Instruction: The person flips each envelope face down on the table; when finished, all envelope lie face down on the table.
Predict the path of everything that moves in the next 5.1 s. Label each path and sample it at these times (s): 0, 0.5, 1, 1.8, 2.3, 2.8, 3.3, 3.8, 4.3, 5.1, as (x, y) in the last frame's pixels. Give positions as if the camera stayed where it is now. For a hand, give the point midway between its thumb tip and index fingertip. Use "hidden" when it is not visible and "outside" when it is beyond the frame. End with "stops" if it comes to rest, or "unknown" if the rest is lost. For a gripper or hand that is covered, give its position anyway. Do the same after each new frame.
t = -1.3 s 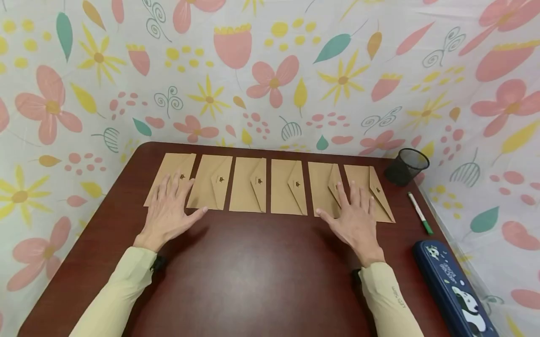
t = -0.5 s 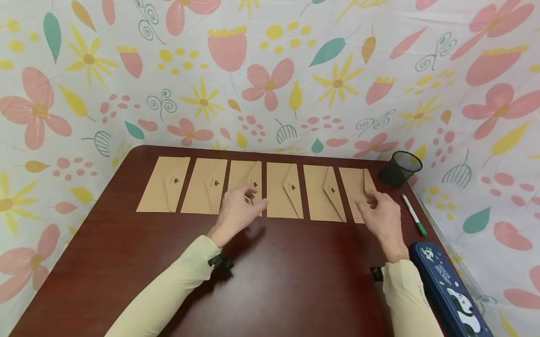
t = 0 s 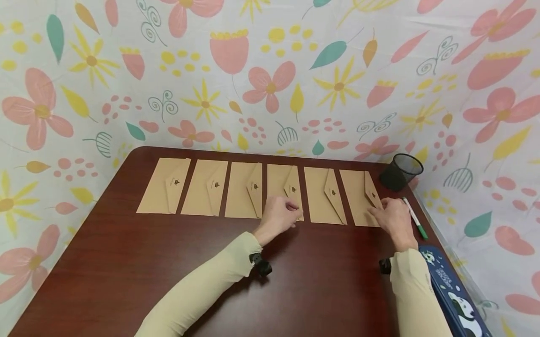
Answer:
brown paper envelope: (362, 197) (362, 197) (365, 197) (370, 194) (366, 196) (368, 193) (378, 191) (374, 184) (360, 182) (370, 190)
left hand: (309, 210) (341, 216) (355, 219) (379, 218) (378, 213) (373, 214) (375, 216) (391, 204) (386, 204) (375, 213)
right hand: (381, 208) (388, 218) (396, 218) (412, 220) (402, 209) (399, 211) (400, 206) (392, 203) (380, 207) (394, 213)

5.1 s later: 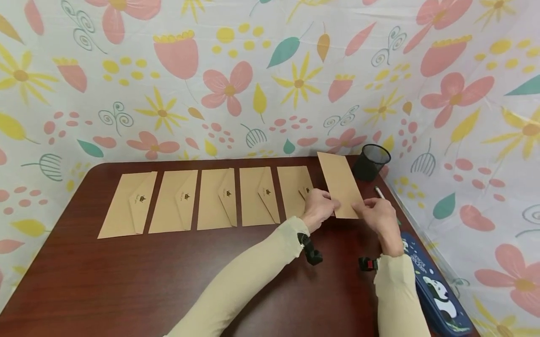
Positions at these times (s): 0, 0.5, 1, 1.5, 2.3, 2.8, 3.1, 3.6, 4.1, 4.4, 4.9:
left hand: (347, 206) (343, 208) (345, 207) (342, 208) (307, 207) (298, 208) (296, 209) (309, 207) (312, 204) (311, 203) (312, 199)
right hand: (366, 205) (370, 211) (372, 211) (367, 208) (324, 217) (330, 219) (335, 215) (340, 213) (341, 214) (335, 210) (329, 205)

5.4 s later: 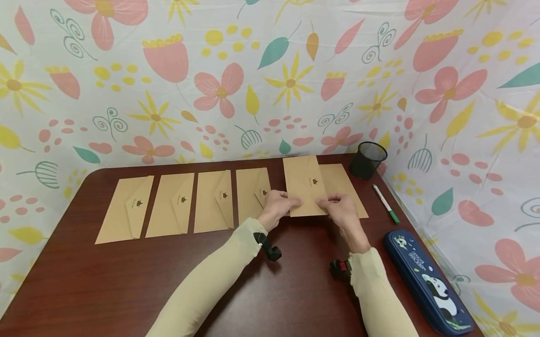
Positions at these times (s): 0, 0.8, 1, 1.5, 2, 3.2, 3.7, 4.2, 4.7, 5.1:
left hand: (308, 201) (313, 204) (319, 195) (317, 195) (307, 200) (300, 210) (301, 209) (295, 206) (267, 198) (252, 198)
right hand: (328, 200) (330, 196) (325, 197) (312, 202) (308, 204) (323, 208) (325, 212) (314, 205) (278, 216) (275, 219)

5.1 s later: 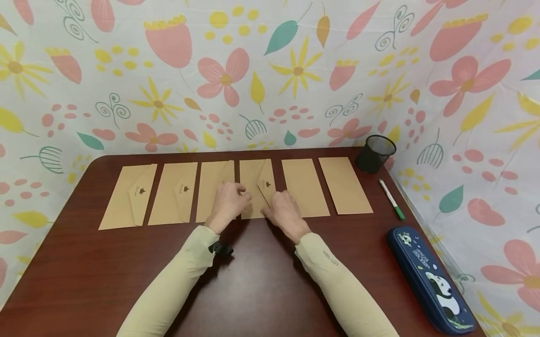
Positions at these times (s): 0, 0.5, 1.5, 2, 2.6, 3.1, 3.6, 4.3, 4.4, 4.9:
brown paper envelope: (258, 187) (258, 188) (263, 186) (262, 184) (264, 183) (266, 182) (272, 179) (264, 178) stops
left hand: (255, 191) (252, 194) (265, 200) (264, 193) (266, 193) (266, 196) (269, 198) (280, 191) (279, 191) (267, 194)
right hand: (278, 212) (286, 208) (297, 205) (289, 198) (286, 196) (283, 196) (287, 194) (273, 197) (270, 199) (266, 201)

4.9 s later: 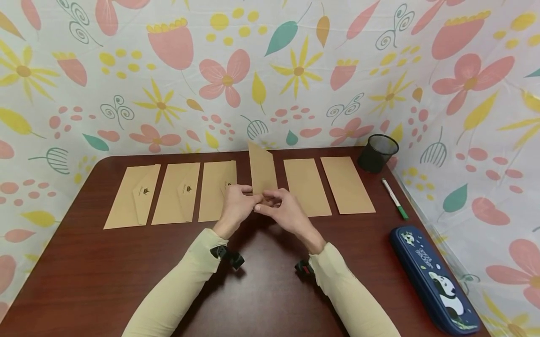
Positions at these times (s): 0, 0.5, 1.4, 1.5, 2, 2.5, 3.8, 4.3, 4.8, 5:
brown paper envelope: (263, 175) (262, 178) (263, 188) stops
left hand: (268, 194) (261, 192) (258, 206) (258, 206) (258, 204) (242, 186) (208, 200) (217, 197) stops
right hand: (267, 201) (282, 195) (284, 208) (284, 209) (286, 202) (250, 205) (250, 210) (254, 206) stops

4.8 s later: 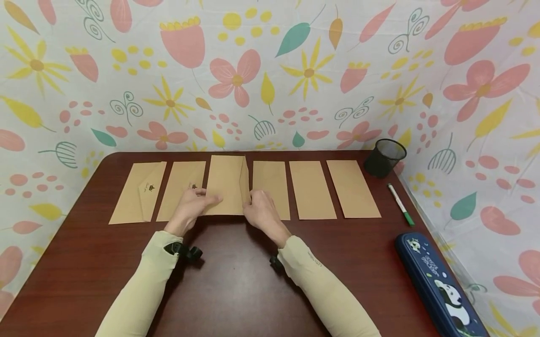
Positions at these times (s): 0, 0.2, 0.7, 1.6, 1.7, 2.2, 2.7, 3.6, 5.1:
left hand: (224, 194) (224, 193) (227, 192) (229, 194) (229, 193) (236, 185) (226, 189) (221, 198) (193, 182)
right hand: (259, 205) (259, 205) (250, 193) (248, 193) (247, 192) (232, 193) (233, 196) (249, 206) (200, 208)

